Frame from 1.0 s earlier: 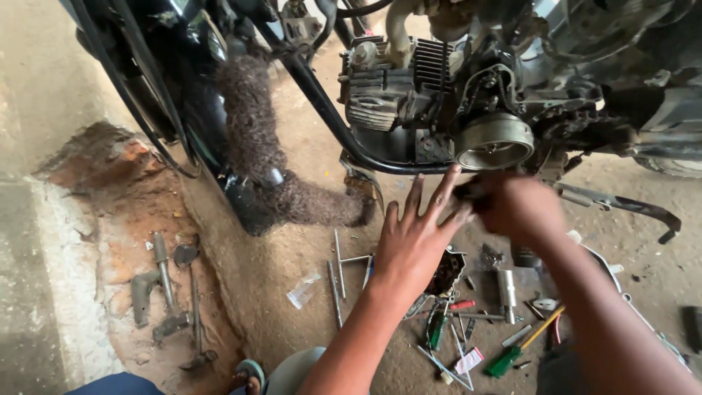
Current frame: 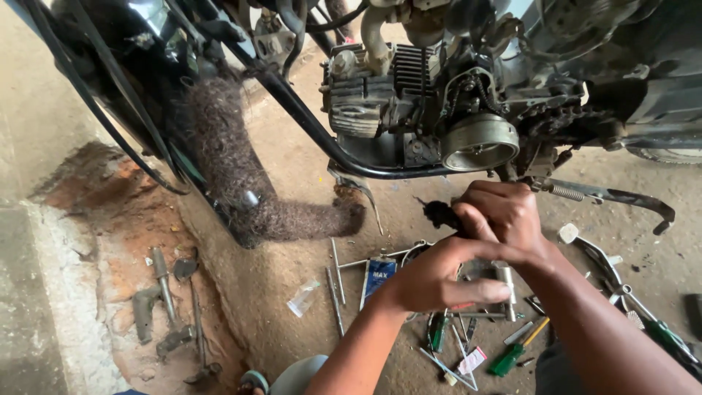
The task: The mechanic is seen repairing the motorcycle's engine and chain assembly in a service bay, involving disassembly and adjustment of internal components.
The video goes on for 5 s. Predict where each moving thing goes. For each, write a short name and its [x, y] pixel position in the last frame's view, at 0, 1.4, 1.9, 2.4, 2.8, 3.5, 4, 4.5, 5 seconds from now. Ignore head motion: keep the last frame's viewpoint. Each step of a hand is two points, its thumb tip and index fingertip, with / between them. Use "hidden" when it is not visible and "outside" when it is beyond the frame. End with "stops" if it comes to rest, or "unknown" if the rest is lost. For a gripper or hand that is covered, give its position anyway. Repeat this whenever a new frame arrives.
dark blue and pink cleaning rag: [445, 215] [452, 239] [398, 206] [482, 256] [482, 237] [281, 251] [241, 174] [242, 166] [257, 192]
left hand: [503, 302]/[531, 280] [435, 215]/[481, 224] [399, 190]/[420, 188] [492, 249]/[490, 234] [498, 229]/[484, 217] [302, 237]/[277, 192] [252, 173]/[243, 166] [252, 170]/[245, 168] [270, 168]/[252, 182]
right hand: [461, 205]/[463, 209] [448, 233]/[459, 214] [447, 240]/[449, 158] [437, 250]/[427, 222] [477, 275]/[475, 265] [481, 234]/[470, 219] [480, 253]/[460, 225] [486, 242]/[473, 219] [667, 110]/[583, 99]

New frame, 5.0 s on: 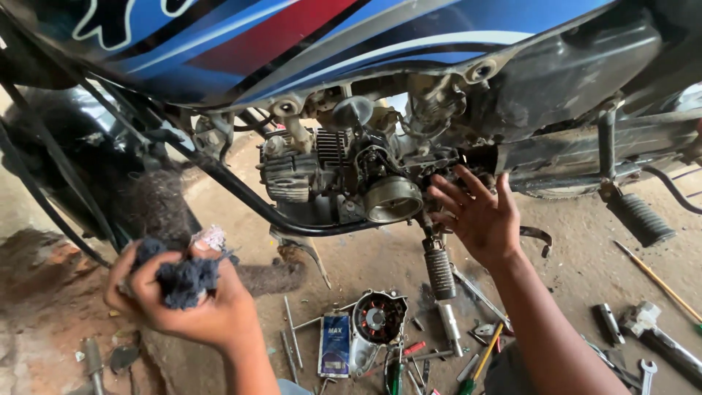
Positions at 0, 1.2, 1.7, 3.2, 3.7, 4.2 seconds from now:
dark blue and pink cleaning rag: [185, 271] [177, 299] [176, 302] stops
left hand: [196, 251]/[181, 264] [170, 288]/[152, 271] [173, 292]/[161, 277] [170, 289]/[158, 273] [172, 296]/[157, 280] [168, 292]/[158, 272]
right hand: [498, 174]/[454, 166] [439, 188]/[434, 175] [433, 173]/[437, 174] [438, 171]/[434, 179] stops

